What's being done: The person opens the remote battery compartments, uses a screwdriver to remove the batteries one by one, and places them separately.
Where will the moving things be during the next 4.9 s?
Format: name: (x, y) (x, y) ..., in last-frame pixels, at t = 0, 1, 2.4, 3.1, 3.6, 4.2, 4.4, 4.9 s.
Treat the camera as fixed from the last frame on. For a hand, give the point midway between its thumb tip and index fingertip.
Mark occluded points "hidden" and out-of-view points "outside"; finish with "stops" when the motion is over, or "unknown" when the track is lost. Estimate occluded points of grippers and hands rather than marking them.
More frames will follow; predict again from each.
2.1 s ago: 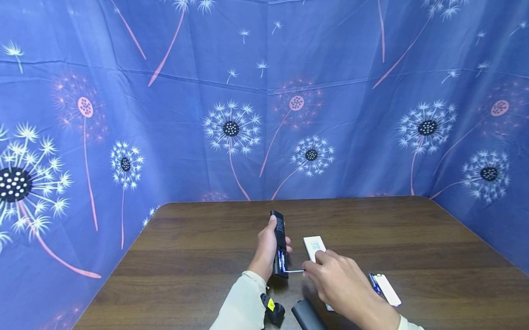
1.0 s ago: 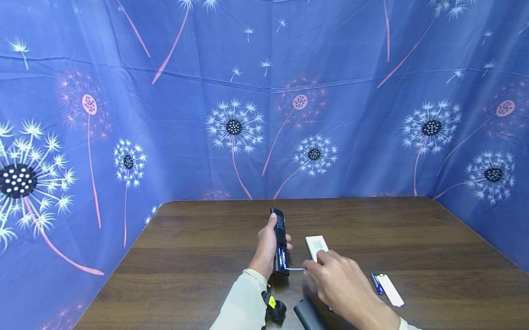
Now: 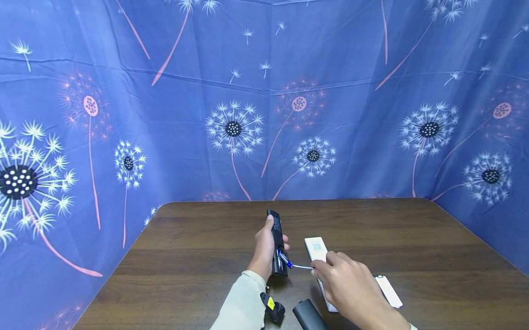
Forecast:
yellow-handled screwdriver: (323, 270) (323, 268) (311, 257) (311, 253) (310, 251) (307, 246) stops
blue and silver battery: (285, 260) (313, 295) stops
right hand: (320, 273) (322, 272) (309, 259) (308, 255) (305, 251) stops

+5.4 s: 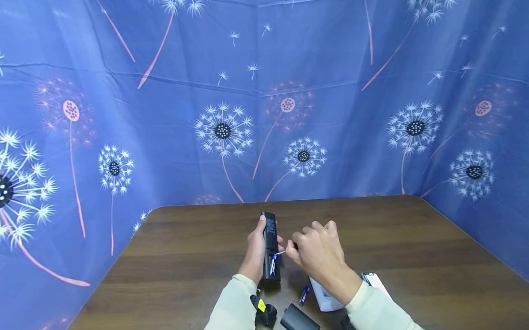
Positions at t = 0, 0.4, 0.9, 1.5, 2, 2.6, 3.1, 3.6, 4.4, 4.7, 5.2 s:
yellow-handled screwdriver: (298, 247) (298, 246) (309, 249) (318, 260) (315, 262) (312, 264) (315, 261) (333, 256) (364, 253) (369, 253) (380, 252)
blue and silver battery: (273, 264) (271, 265) (275, 262) (305, 294) stops
right hand: (302, 247) (301, 244) (309, 249) (317, 265) (313, 265) (309, 269) (313, 266) (330, 259) (361, 255) (368, 256) (381, 255)

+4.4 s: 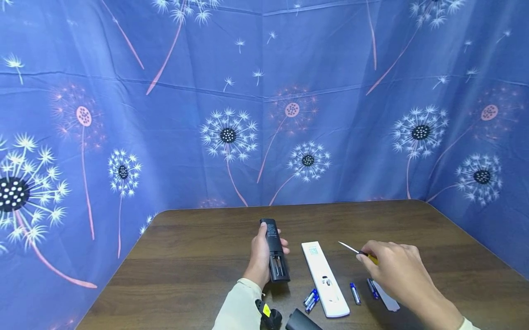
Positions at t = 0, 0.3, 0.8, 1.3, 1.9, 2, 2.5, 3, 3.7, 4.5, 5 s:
black remote control: (274, 249) (275, 250) (275, 250) (275, 250) (272, 249) (271, 249) (272, 250) (272, 249) (272, 250) (272, 253) (276, 260)
yellow-handled screwdriver: (369, 258) (374, 257) (385, 257) (395, 261) (400, 266) (403, 269) (408, 275) (411, 280) (400, 287) stops
left hand: (276, 228) (276, 228) (275, 228) (276, 228) (273, 228) (273, 228) (272, 228) (273, 228) (274, 229) (274, 231) (281, 239)
right hand: (366, 260) (373, 260) (387, 259) (397, 261) (403, 265) (404, 266) (410, 268) (412, 273) (409, 279) (400, 274) (384, 274)

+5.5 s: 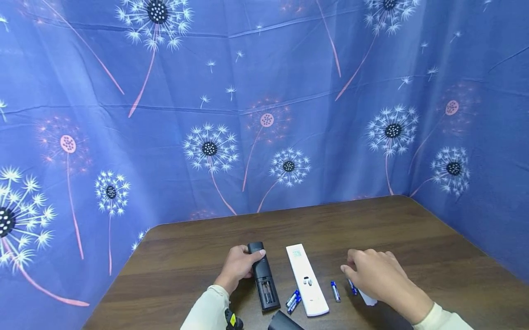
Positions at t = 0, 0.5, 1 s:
black remote control: (264, 276) (262, 284) (262, 290)
right hand: (353, 273) (343, 277) (336, 273)

